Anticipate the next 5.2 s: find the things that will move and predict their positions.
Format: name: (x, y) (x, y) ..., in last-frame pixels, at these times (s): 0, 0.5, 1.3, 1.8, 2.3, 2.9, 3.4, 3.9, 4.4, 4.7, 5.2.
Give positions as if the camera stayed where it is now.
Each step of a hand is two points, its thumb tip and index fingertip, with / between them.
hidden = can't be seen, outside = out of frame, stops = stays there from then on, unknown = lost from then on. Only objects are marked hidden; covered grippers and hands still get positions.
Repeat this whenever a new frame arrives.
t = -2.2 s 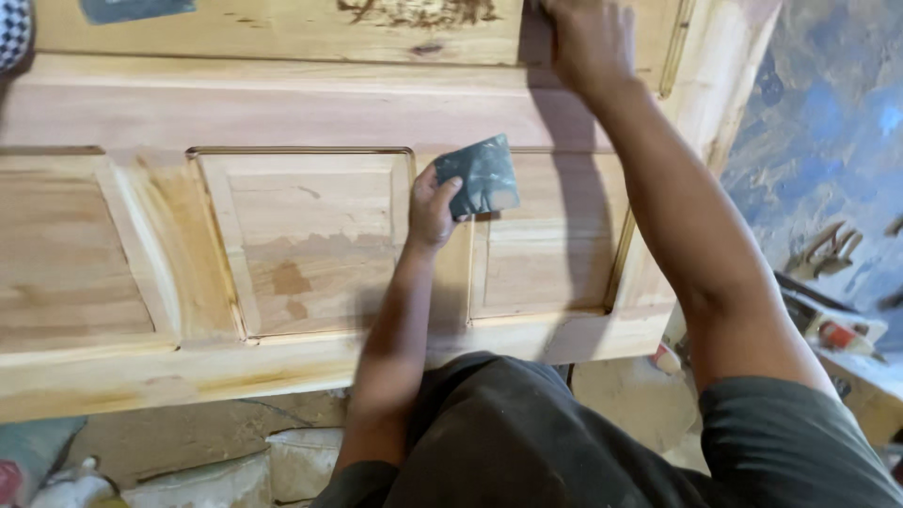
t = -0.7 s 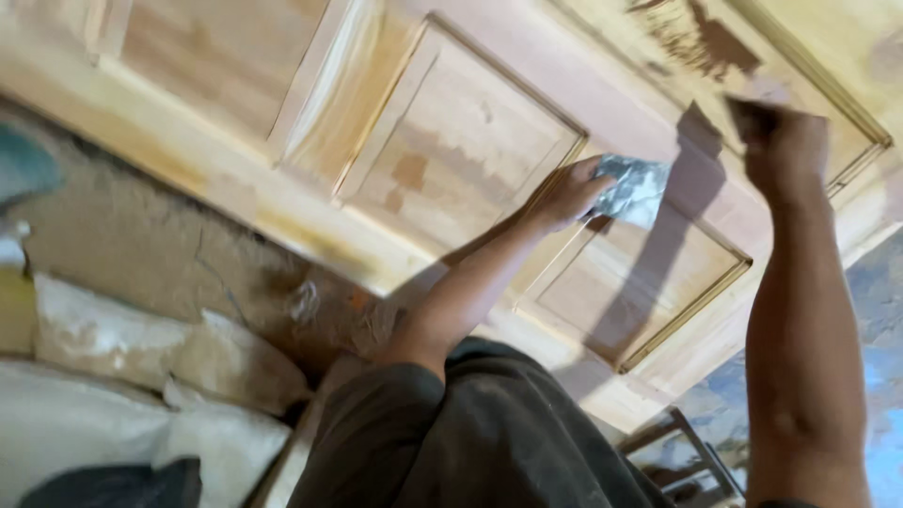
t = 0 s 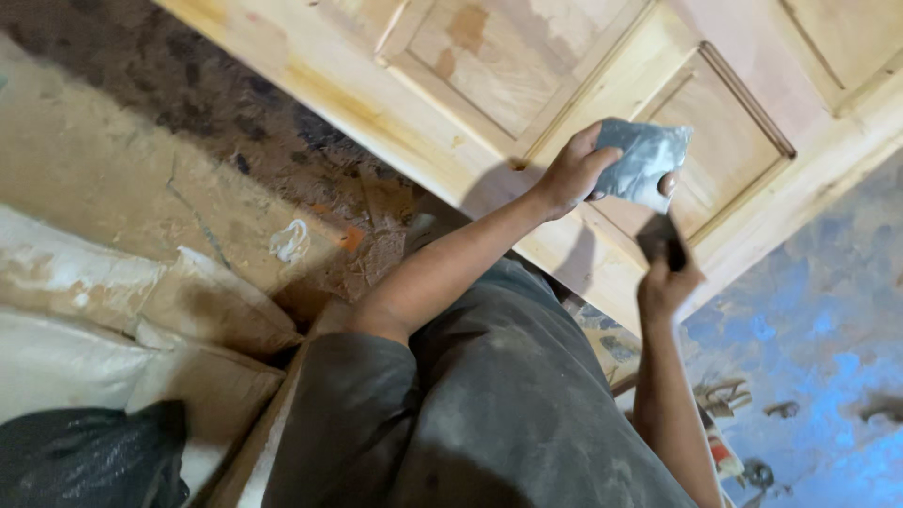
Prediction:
grey metal scraper with putty smears: (641, 164) (485, 211) (224, 95) outside outside outside outside outside outside outside outside
black square scraper blade: (660, 240) (572, 232) (286, 112) (145, 2) hidden hidden hidden outside outside outside outside
left hand: (617, 153)/(630, 139) (467, 202)/(476, 188) (198, 87)/(209, 71) outside outside outside outside outside outside outside outside
right hand: (661, 242)/(667, 225) (574, 237)/(581, 223) (294, 121)/(272, 83) (177, 7)/outside outside outside outside outside outside outside outside

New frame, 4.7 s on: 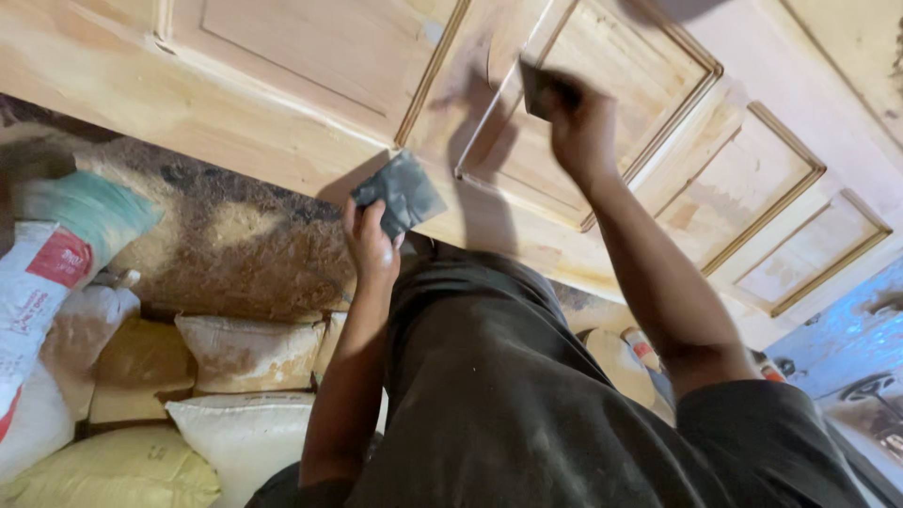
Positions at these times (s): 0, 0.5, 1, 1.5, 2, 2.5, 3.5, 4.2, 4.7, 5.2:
grey metal scraper with putty smears: (399, 195) (455, 154) (427, 145) (402, 167) (394, 166) (396, 165) (381, 178) (380, 148) (333, 222) (277, 217)
black square scraper blade: (545, 90) (537, 165) (538, 116) (532, 71) (532, 74) (535, 75) (465, 93) (436, 205) (409, 218) (274, 233)
left hand: (380, 198)/(373, 185) (435, 157)/(436, 144) (404, 149)/(405, 127) (376, 172)/(375, 157) (369, 171)/(368, 159) (370, 169)/(370, 157) (359, 185)/(359, 172) (356, 158)/(353, 145) (314, 222)/(315, 202) (255, 217)/(257, 193)
right hand: (547, 88)/(541, 79) (541, 178)/(550, 151) (539, 115)/(541, 102) (538, 65)/(536, 58) (538, 67)/(545, 63) (539, 64)/(541, 65) (472, 112)/(463, 70) (438, 211)/(423, 191) (413, 226)/(405, 204) (301, 244)/(270, 231)

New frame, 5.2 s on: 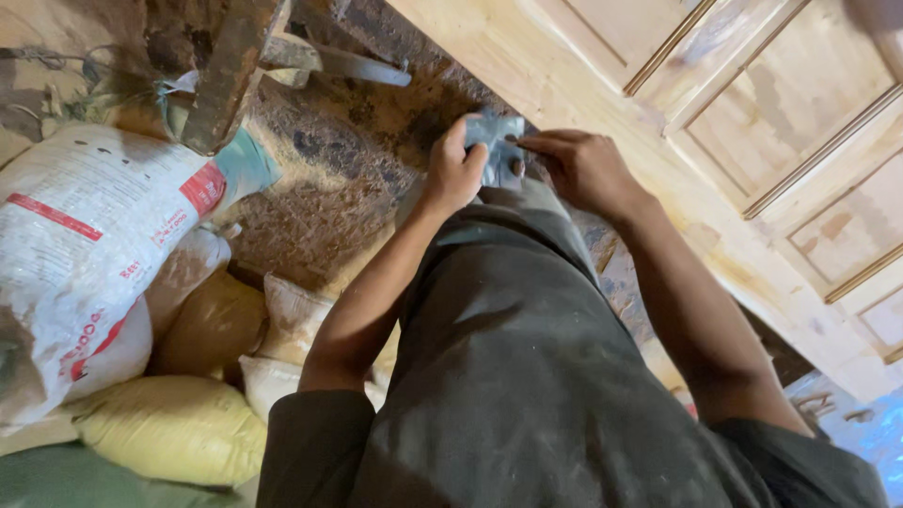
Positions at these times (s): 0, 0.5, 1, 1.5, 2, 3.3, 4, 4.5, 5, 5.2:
grey metal scraper with putty smears: (494, 148) (387, 78) (345, 102) (356, 78) (324, 83) (340, 49) (172, 12) outside outside outside
black square scraper blade: (521, 147) (506, 112) (498, 77) (490, 44) outside (382, 64) outside outside outside outside
left hand: (477, 144)/(483, 124) (366, 90)/(359, 74) (323, 100)/(319, 92) (337, 80)/(335, 69) (302, 86)/(299, 80) (318, 50)/(322, 36) (145, 33)/(135, 14) outside outside outside
right hand: (540, 161)/(519, 143) (516, 123)/(501, 111) (508, 30)/(504, 30) (509, 39)/(499, 37) outside (385, 84)/(376, 50) outside outside unknown

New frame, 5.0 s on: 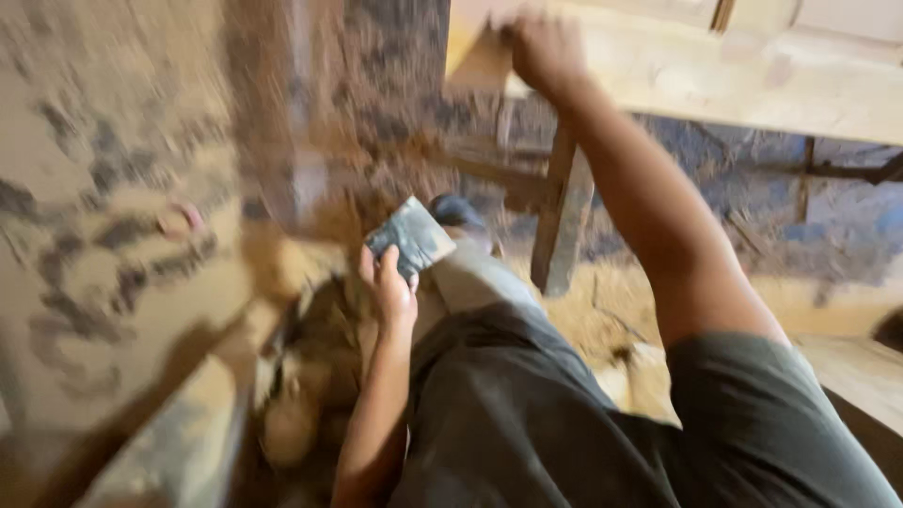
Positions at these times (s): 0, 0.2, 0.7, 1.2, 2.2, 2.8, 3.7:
grey metal scraper with putty smears: (411, 238) (401, 189) (305, 5) outside outside outside outside
black square scraper blade: (505, 43) (503, 40) outside outside outside outside outside
left hand: (392, 244)/(387, 236) (378, 198)/(375, 189) outside outside outside outside outside

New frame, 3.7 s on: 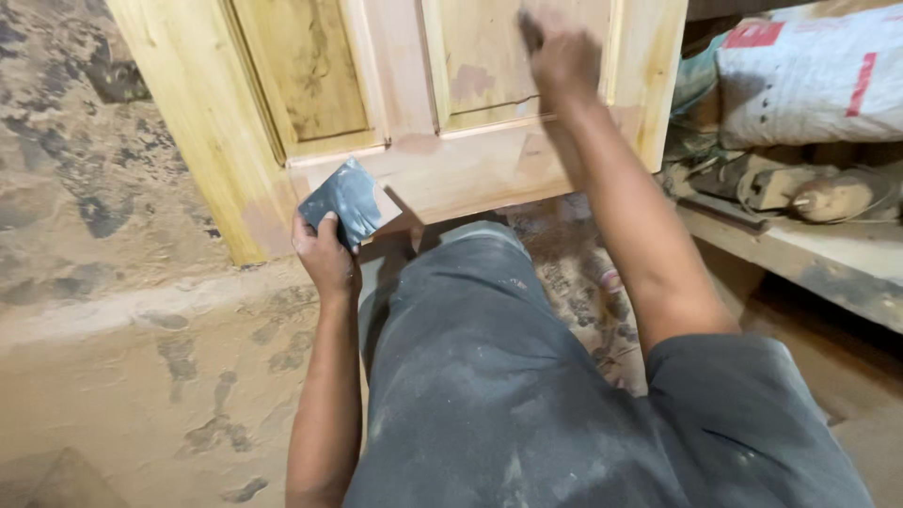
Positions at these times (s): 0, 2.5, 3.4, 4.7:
grey metal scraper with putty smears: (348, 205) (511, 186) (567, 118) outside
black square scraper blade: (531, 31) (535, 65) (672, 66) outside
left hand: (331, 212)/(328, 198) (505, 201)/(494, 193) (551, 132)/(534, 108) outside
right hand: (524, 31)/(521, 22) (552, 45)/(532, 45) (672, 72)/(667, 49) outside

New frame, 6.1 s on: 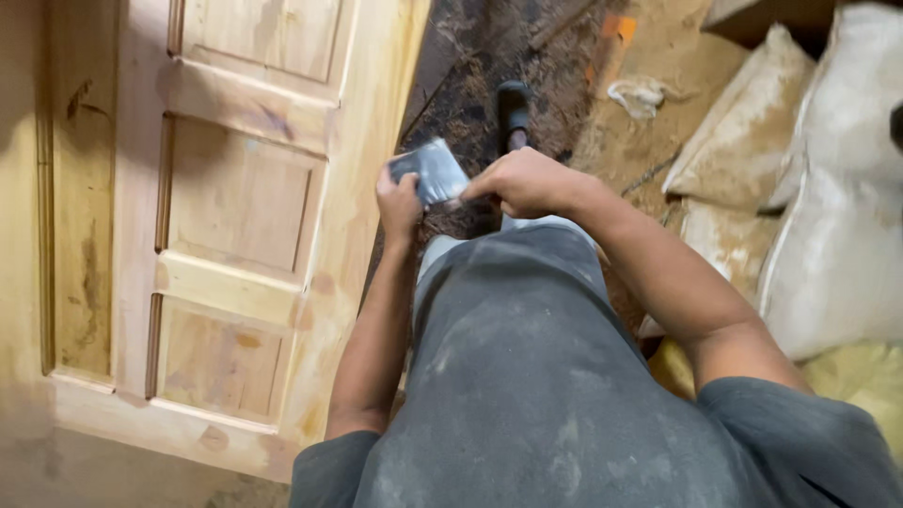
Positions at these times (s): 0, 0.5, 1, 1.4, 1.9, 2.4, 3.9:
grey metal scraper with putty smears: (429, 172) (398, 87) (387, 85) (376, 133) (355, 233) (345, 274) (348, 268)
black square scraper blade: (468, 199) outside (448, 26) (417, 28) (322, 148) hidden hidden
left hand: (413, 176)/(410, 159) (385, 95)/(376, 84) (374, 92)/(360, 84) (367, 145)/(345, 144) (352, 252)/(349, 247) (344, 290)/(342, 287) (346, 283)/(345, 280)
right hand: (508, 199)/(465, 197) (492, 2)/outside (466, 28)/(438, 29) (434, 31)/(400, 47) (327, 144)/(321, 148) unknown

